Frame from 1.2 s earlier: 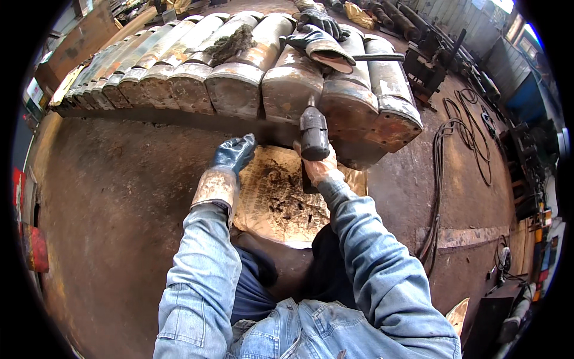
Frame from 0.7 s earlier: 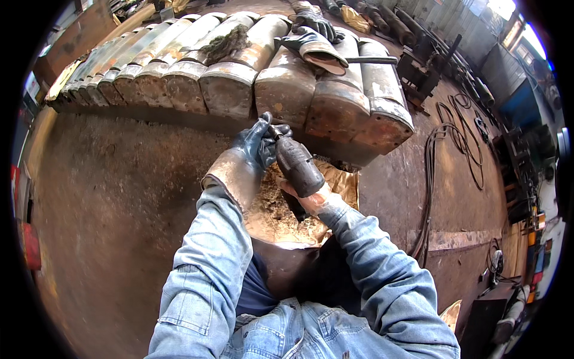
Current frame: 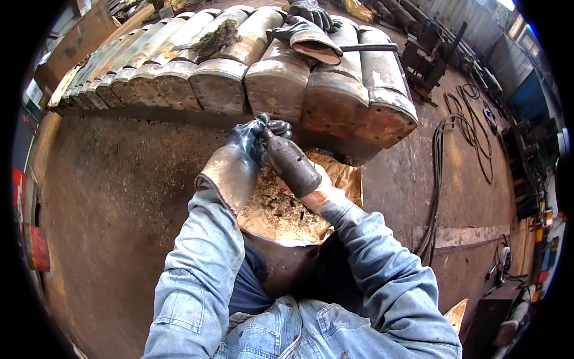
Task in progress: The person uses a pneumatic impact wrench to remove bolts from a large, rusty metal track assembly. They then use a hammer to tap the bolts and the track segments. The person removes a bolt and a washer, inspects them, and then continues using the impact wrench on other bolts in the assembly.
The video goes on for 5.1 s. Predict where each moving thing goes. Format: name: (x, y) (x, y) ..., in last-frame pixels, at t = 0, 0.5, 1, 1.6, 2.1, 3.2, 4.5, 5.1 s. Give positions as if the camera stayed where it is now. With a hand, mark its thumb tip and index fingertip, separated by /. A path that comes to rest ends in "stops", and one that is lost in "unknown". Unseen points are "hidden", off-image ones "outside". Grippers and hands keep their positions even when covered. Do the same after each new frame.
black impact wrench: (291, 165) (292, 163) (300, 156) (314, 140) (286, 142) (299, 141) (315, 162) (350, 164)
left hand: (262, 115)/(268, 118) (262, 116)/(269, 117) (255, 117)/(258, 123) (275, 150)/(264, 149) (260, 151)/(252, 150) (247, 140)/(243, 146) (268, 111)/(278, 111) (284, 138)/(274, 145)
right hand: (283, 177)/(279, 158) (282, 183)/(282, 157) (278, 173)/(282, 142) (291, 151)/(300, 145) (300, 139)/(290, 136) (302, 138)/(297, 138) (296, 182)/(296, 139) (325, 183)/(331, 142)

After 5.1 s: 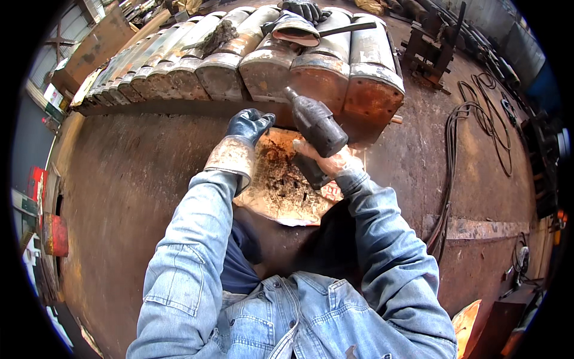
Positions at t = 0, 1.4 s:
black impact wrench: (317, 127) (273, 122)
left hand: (270, 116)/(263, 123) (204, 136)/(203, 131)
right hand: (294, 147)/(296, 109) (252, 130)/(269, 124)

